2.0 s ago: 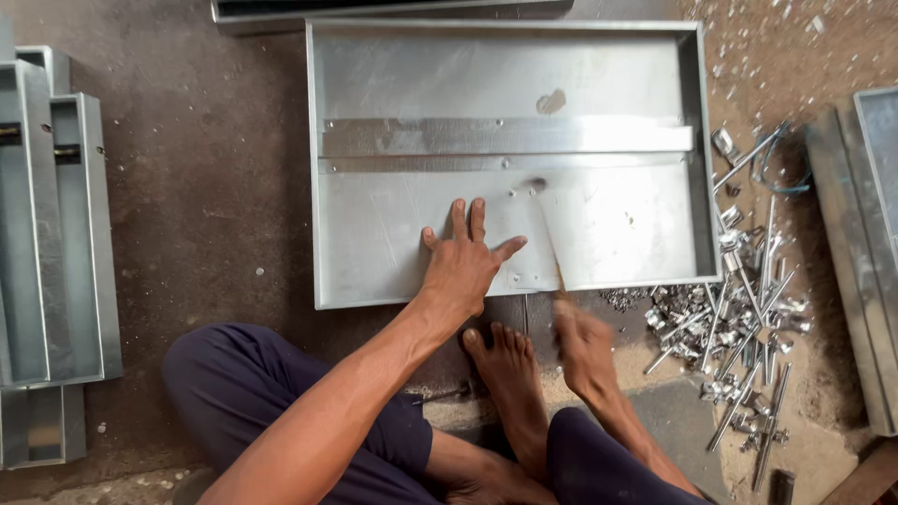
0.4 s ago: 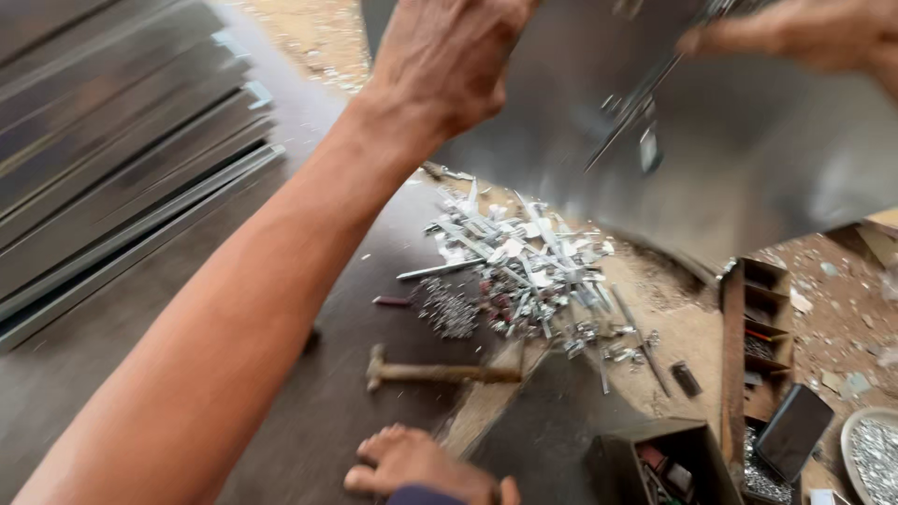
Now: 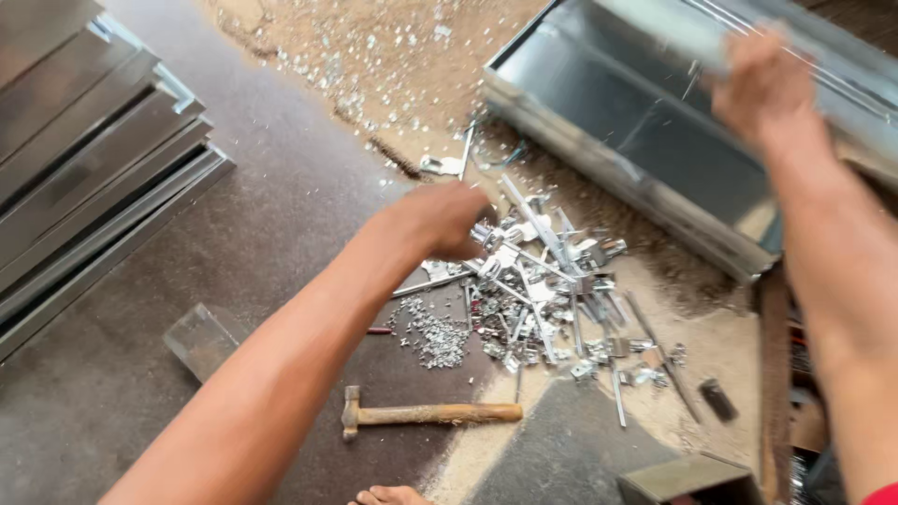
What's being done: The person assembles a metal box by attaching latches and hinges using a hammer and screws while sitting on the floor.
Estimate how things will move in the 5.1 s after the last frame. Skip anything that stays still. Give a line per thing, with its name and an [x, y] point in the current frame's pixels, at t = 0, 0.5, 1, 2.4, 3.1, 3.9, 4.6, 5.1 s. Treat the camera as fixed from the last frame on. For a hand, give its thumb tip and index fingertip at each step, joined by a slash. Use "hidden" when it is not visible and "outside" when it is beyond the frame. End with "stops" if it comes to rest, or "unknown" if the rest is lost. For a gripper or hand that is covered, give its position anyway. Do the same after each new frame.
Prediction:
metal box lid with inner reinforcing strip: [758, 63] [706, 88] [691, 105] [375, 209] stops
shiny flat sheet-metal lid: hidden hidden hidden outside hidden [86, 361] [133, 376] [194, 346]
left hand: [467, 246]/[493, 218] [363, 275]/[380, 247] [241, 347]/[257, 308] [195, 449]/[198, 416] outside outside outside [191, 503]/[178, 503]
right hand: [692, 99]/[714, 68] [680, 154]/[679, 141] [697, 175]/[694, 169] outside unknown

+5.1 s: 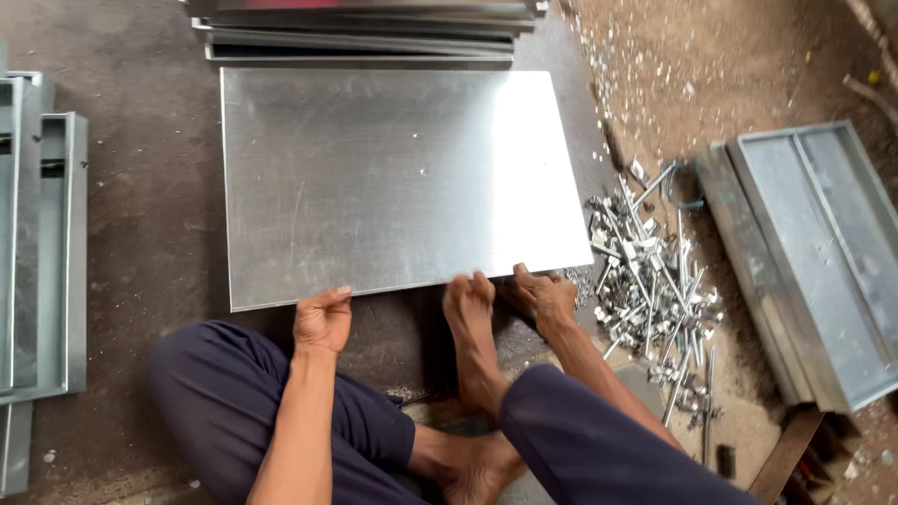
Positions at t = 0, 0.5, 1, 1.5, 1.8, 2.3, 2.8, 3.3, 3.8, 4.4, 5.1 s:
wooden-handled hammer: [516, 302] [516, 302] [516, 302] [558, 337] [615, 383] [594, 376] [565, 417] stops
sliding latch bolt with hasp: hidden hidden hidden hidden hidden hidden hidden hidden [680, 278] [509, 240] [470, 273]
small metal bolt guide bracket: hidden hidden hidden hidden hidden hidden hidden [584, 308] [401, 251] [393, 253] [458, 289]
small metal latch staple: hidden hidden [583, 325] [513, 306] [548, 310] [560, 309] [573, 307] [588, 305] [374, 232] [371, 219] hidden
left hand: [339, 292]/[329, 285] [447, 306]/[442, 308] [594, 340]/[606, 324] [520, 301]/[526, 293] [548, 314]/[549, 303] [559, 313]/[562, 303] [604, 327]/[617, 324] [593, 293]/[600, 293] [392, 235]/[381, 207] [400, 263]/[396, 252] [410, 230]/[392, 222]
right hand: [518, 270]/[531, 270] [610, 337]/[632, 326] [629, 341]/[636, 341] [563, 359]/[574, 331] [617, 410]/[622, 388] [600, 389]/[603, 373] [637, 307]/[645, 301] [647, 282]/[649, 289] [656, 282]/[684, 306] [515, 265]/[506, 274] [494, 281]/[482, 289]

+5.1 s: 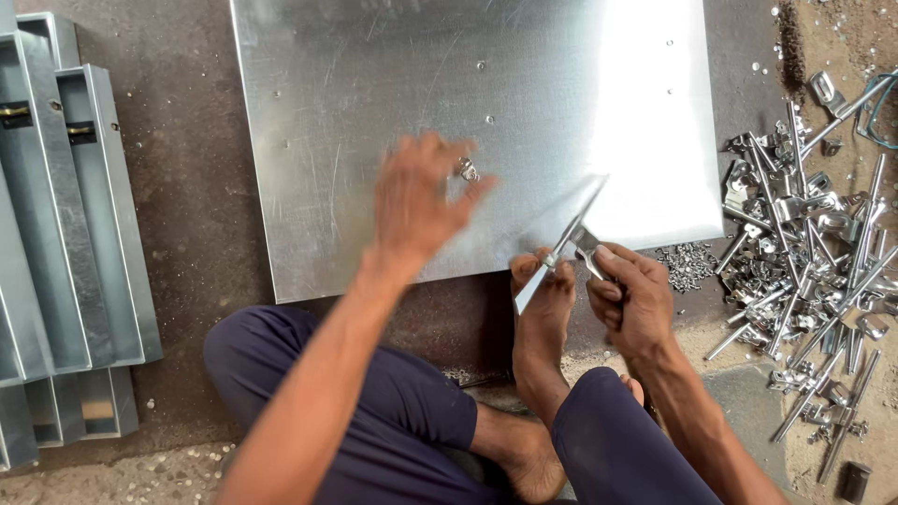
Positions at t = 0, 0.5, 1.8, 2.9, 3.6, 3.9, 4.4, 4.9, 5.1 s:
sliding latch bolt with hasp: [567, 238] [514, 290] [570, 161] [486, 229] [489, 230] [492, 229] stops
small metal bolt guide bracket: [549, 261] [516, 316] [548, 176] [492, 251] stops
small metal bolt guide bracket: [466, 170] [492, 187] [586, 146] [480, 214] [487, 210] [492, 165] [480, 148] stops
small metal latch staple: hidden hidden [573, 215] [527, 231] stops
left hand: [495, 186]/[472, 173] [486, 178]/[503, 186] [506, 186]/[503, 189] [478, 266]/[471, 247] [484, 214]/[464, 201] [489, 169]/[468, 148] [456, 168]/[441, 148] [433, 180]/[425, 171] [423, 176]/[415, 170]
right hand: [597, 255]/[579, 260] [545, 285]/[537, 296] [588, 198]/[571, 181] [521, 253]/[508, 221] [532, 250]/[512, 220] [527, 250]/[515, 222] [695, 272]/[701, 261] [633, 242]/[646, 247] [650, 259]/[650, 240]

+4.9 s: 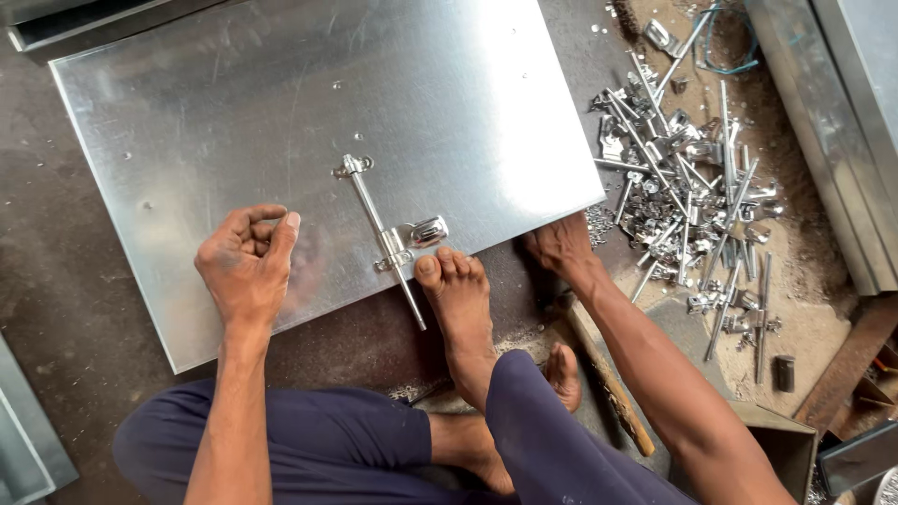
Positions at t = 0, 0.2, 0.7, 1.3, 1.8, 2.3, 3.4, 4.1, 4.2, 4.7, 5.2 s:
sliding latch bolt with hasp: [389, 243] [389, 243] [378, 245] [375, 247] [376, 248] [372, 247] [375, 251] [371, 253] [370, 252] [370, 250] [342, 250]
short red marking pen: hidden hidden hidden [354, 276] [354, 278] [321, 285] [314, 178] [296, 188] [294, 188] [415, 246] [299, 286]
left hand: [288, 221]/[279, 213] [276, 220]/[267, 215] [365, 263]/[310, 155] [358, 267]/[320, 163] [361, 266]/[323, 164] [358, 266]/[321, 167] [361, 264]/[325, 166] [356, 264]/[324, 166] [357, 265]/[325, 167] [361, 262]/[324, 167] [279, 239]/[301, 233]
right hand: [524, 222]/[539, 223] [540, 235]/[536, 217] [508, 268]/[511, 254] [379, 276]/[372, 261] [375, 278]/[371, 263] [351, 291]/[336, 275] [340, 172]/[338, 164] [323, 186]/[315, 176] [324, 187]/[316, 177] [440, 242]/[430, 243] [338, 294]/[331, 277]

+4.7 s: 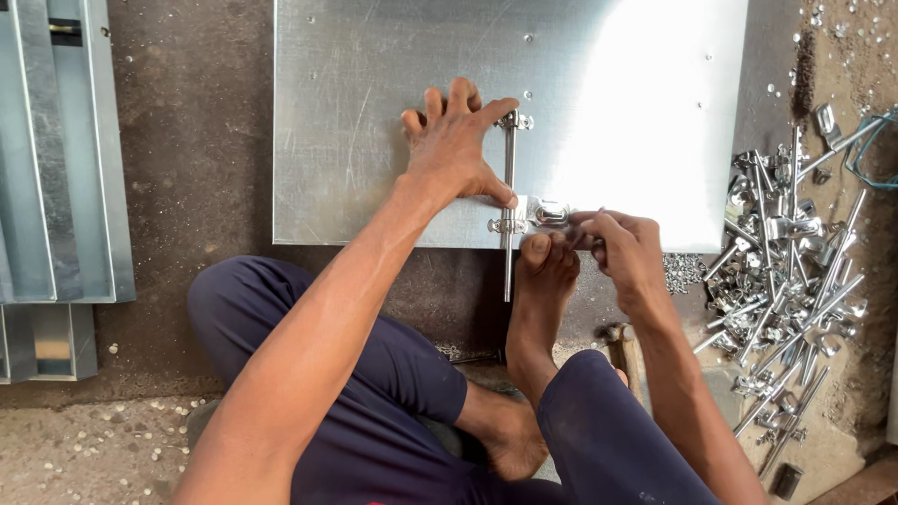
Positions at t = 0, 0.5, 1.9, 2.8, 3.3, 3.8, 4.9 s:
shiny flat sheet-metal lid: [505, 109] [505, 109] [505, 109] [505, 109] [523, 100] [528, 110] [532, 118]
sliding latch bolt with hasp: [511, 208] [496, 198] [508, 202] [416, 289] [409, 311] stops
small metal bolt guide bracket: [515, 122] [515, 122] [515, 122] [482, 299] [477, 291] stops
small metal latch staple: [551, 212] [551, 212] [554, 218] [617, 259] [622, 260] stops
short red marking pen: [584, 224] [517, 226] [583, 217] [620, 273] [623, 284] stops
left hand: [511, 217]/[513, 110] [464, 165]/[472, 166] [543, 228]/[548, 207] [441, 303]/[476, 287] [393, 217]/[408, 227] [416, 211]/[417, 240] [459, 306]/[458, 302]
right hand: [592, 228]/[576, 225] [517, 243]/[514, 224] [574, 222]/[577, 210] [622, 258]/[628, 252] [660, 229]/[647, 235] [689, 216]/[688, 234] [507, 261]/[515, 246]

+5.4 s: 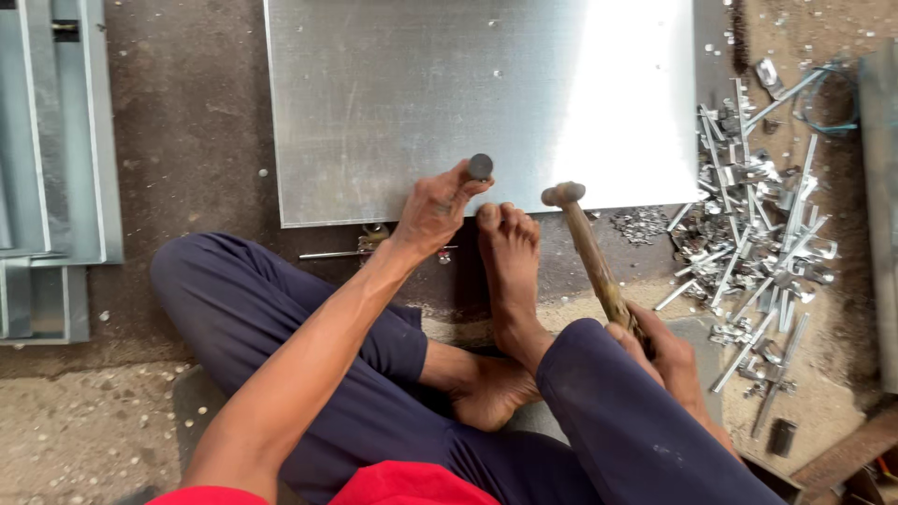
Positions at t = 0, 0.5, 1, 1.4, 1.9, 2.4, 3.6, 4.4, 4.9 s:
wooden-handled hammer: [595, 267] [573, 231] [610, 259] [608, 229] [632, 237] [624, 236] [584, 229] [715, 202] [646, 235]
steel punch: [477, 171] [487, 174] [482, 181] [504, 172] [497, 160] [487, 178] [519, 125] [530, 136] [535, 162]
left hand: [486, 182]/[488, 172] [493, 183]/[490, 173] [489, 190]/[487, 181] [509, 186]/[507, 174] [506, 181]/[509, 171] [493, 188]/[489, 179] [533, 145]/[534, 140] [543, 157]/[540, 147] [542, 174]/[540, 161]
right hand: [614, 321]/[618, 296] [617, 302]/[610, 275] [620, 307]/[611, 289] [636, 305]/[627, 282] [642, 303]/[635, 292] [644, 308]/[639, 285] [600, 284]/[598, 280] [682, 279]/[668, 275] [662, 299]/[650, 300]

